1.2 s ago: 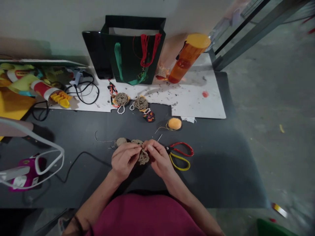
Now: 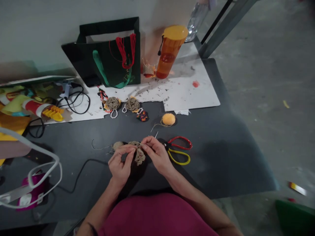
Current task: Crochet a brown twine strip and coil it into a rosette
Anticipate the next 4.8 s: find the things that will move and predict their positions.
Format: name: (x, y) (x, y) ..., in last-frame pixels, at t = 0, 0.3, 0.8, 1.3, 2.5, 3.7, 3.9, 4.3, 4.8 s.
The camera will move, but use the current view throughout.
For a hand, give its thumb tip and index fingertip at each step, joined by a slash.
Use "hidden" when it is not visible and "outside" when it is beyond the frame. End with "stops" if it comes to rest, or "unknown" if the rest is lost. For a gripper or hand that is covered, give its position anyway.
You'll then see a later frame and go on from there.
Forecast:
left hand: (132, 150)/(133, 151) (132, 149)/(134, 151) (134, 147)/(134, 149) (131, 146)/(131, 148) (132, 147)/(133, 148) (141, 153)/(138, 155) (142, 154)/(138, 156) (141, 152)/(138, 154) (140, 151)/(138, 154)
right hand: (142, 144)/(142, 146) (144, 141)/(144, 145) (140, 149)/(142, 145) (135, 153)/(138, 155) (135, 151)/(138, 151) (138, 150)/(139, 150) (138, 149)/(139, 151) (141, 144)/(140, 148) (139, 148)/(142, 151)

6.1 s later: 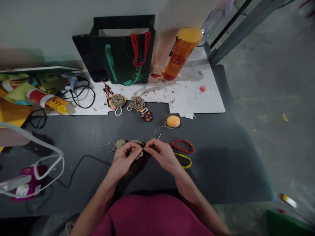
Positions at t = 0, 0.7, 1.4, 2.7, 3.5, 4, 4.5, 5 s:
brown crocheted twine strip: (140, 153) (139, 152) (133, 154) (137, 159) (132, 162) (139, 159) (141, 155) (140, 159)
red and yellow handled scissors: (177, 152) (174, 151) (177, 167) (157, 170) (184, 154) (190, 159) stops
left hand: (141, 148)/(140, 152) (139, 147)/(135, 153) (131, 145)/(130, 149) (140, 153)/(138, 155) (133, 148)/(136, 149) (143, 153)/(143, 152) (142, 153)/(140, 139) (143, 159)/(143, 139)
right hand: (145, 148)/(146, 150) (180, 155)/(176, 146) (172, 177)/(171, 154) (147, 170)/(146, 163) (188, 157)/(185, 145) (144, 155)/(146, 156) (142, 152)/(140, 147) (142, 159)/(144, 155)

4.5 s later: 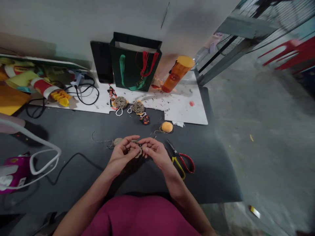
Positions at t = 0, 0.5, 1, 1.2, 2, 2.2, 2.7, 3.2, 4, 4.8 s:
brown crocheted twine strip: (139, 151) (138, 155) (139, 154) (139, 151) (139, 153) (140, 153) (139, 154) (136, 154) (134, 159) (139, 153)
green-handled crochet hook: hidden hidden hidden hidden hidden hidden hidden hidden (147, 152) (167, 150)
left hand: (141, 148)/(139, 137) (142, 154)/(141, 138) (141, 150)/(141, 137) (142, 151)/(140, 146) (143, 147)/(140, 150) (143, 148)/(139, 151) (144, 146)/(139, 149) (140, 143)/(138, 147) (141, 147)/(138, 146) (142, 151)/(140, 151)
right hand: (141, 148)/(139, 145) (140, 154)/(142, 152) (141, 152)/(143, 151) (142, 147)/(145, 148) (142, 147)/(143, 146) (143, 143)/(143, 145) (141, 146)/(142, 146) (140, 147)/(135, 147) (152, 152)/(148, 151) (158, 150)/(161, 149)

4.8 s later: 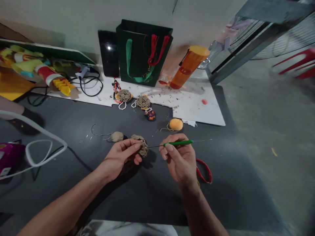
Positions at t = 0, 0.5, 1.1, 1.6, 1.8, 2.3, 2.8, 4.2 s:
green-handled crochet hook: (178, 143) (167, 153) (161, 162) (165, 159) (173, 158) (173, 156) (172, 159) (169, 161)
left hand: (145, 145)/(143, 146) (142, 147)/(140, 147) (146, 150)/(143, 152) (144, 149)/(141, 152) (142, 146)/(140, 150) (139, 143)/(138, 147) stops
right hand: (167, 143)/(170, 144) (153, 145)/(150, 142) (146, 149)/(142, 151) (151, 149)/(146, 147) (159, 148)/(158, 144) (154, 151)/(153, 150) (154, 152)/(153, 152) (151, 154)/(148, 152)

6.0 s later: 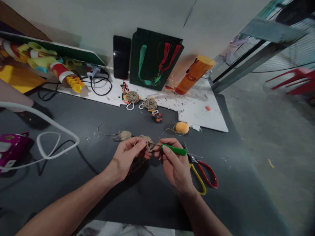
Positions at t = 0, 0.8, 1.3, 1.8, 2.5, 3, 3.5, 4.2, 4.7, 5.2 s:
brown crocheted twine strip: (147, 146) (145, 148) (145, 150) (146, 148) (145, 147) (143, 152) (142, 152) (143, 151) stops
green-handled crochet hook: (176, 150) (174, 162) (177, 155) (173, 160) (177, 159) (173, 166) (171, 169) (172, 175) (174, 170) (177, 159)
left hand: (152, 141)/(150, 146) (149, 141)/(147, 138) (152, 145)/(149, 142) (150, 140)/(146, 144) (149, 139)/(147, 143) (150, 143)/(144, 140) (148, 142)/(143, 133) (144, 141)/(143, 132) (147, 146)/(148, 135) (144, 148)/(149, 135)
right hand: (163, 146)/(161, 143) (160, 154)/(159, 153) (163, 150)/(161, 148) (158, 154)/(156, 153) (164, 152)/(163, 151) (159, 156)/(156, 153) (157, 158)/(154, 156) (159, 162)/(151, 159) (158, 160)/(155, 161) (162, 154)/(161, 154)

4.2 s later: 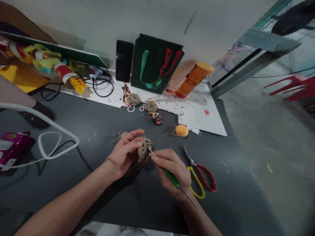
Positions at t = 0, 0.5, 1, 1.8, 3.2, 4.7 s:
green-handled crochet hook: (172, 177) (174, 172) (177, 162) (175, 157) (186, 147) (183, 174)
left hand: (145, 143)/(143, 133) (148, 148)/(148, 136) (145, 149)/(149, 136) (150, 149)/(149, 137) (155, 154)/(154, 140) (151, 146)/(148, 133)
right hand: (159, 163)/(151, 161) (158, 162)/(156, 162) (162, 156)/(162, 156) (159, 152)/(156, 151) (180, 141)/(172, 143) (164, 162)/(162, 163)

